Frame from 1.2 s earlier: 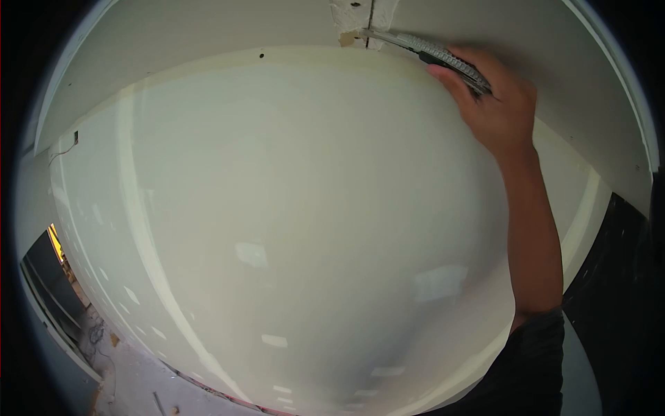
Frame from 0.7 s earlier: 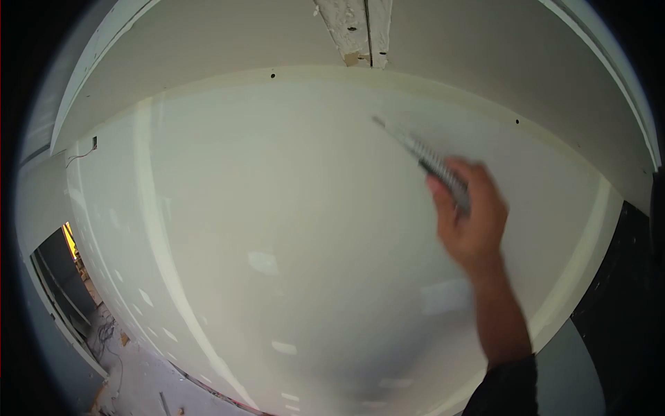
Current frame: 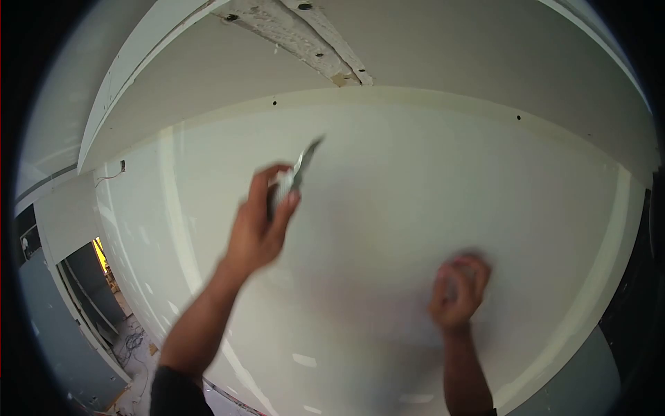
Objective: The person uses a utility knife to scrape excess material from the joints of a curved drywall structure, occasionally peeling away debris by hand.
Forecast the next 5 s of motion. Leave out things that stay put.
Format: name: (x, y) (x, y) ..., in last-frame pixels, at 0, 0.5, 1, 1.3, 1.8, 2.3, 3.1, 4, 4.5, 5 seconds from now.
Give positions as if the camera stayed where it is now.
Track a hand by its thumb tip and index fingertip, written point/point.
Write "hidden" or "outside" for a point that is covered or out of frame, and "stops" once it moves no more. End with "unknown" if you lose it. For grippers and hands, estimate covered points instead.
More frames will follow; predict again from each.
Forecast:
silver utility knife: (296, 177) (288, 91) (289, 89) (290, 87) (286, 111) (302, 90) (299, 91) (288, 109) (294, 89) (294, 88)
left hand: (289, 191)/(284, 167) (284, 100)/(287, 81) (284, 95)/(287, 76) (289, 95)/(288, 79) (290, 117)/(291, 100) (302, 99)/(301, 82) (298, 99)/(295, 83) (286, 117)/(289, 99) (291, 99)/(291, 80) (295, 97)/(294, 80)
right hand: (444, 273)/(448, 267) (454, 266)/(455, 264) (454, 265)/(454, 264) (454, 265)/(453, 264) (453, 267)/(454, 265) (455, 267)/(455, 265) (456, 273)/(458, 272) (457, 276)/(459, 275) (454, 281)/(455, 279) (454, 281)/(455, 279)

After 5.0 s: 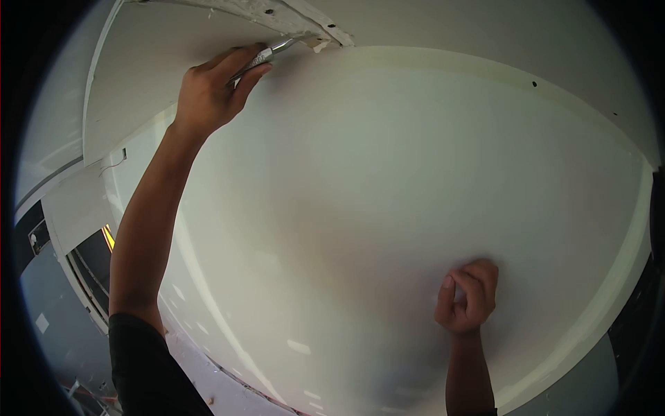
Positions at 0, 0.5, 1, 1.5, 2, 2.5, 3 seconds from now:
silver utility knife: (263, 56) (260, 72) (263, 63) (258, 67) (261, 62) (264, 63) (264, 67)
left hand: (265, 66)/(262, 47) (264, 79)/(263, 60) (267, 72)/(264, 57) (261, 77)/(258, 58) (266, 72)/(261, 56) (271, 69)/(265, 59) (270, 75)/(266, 62)

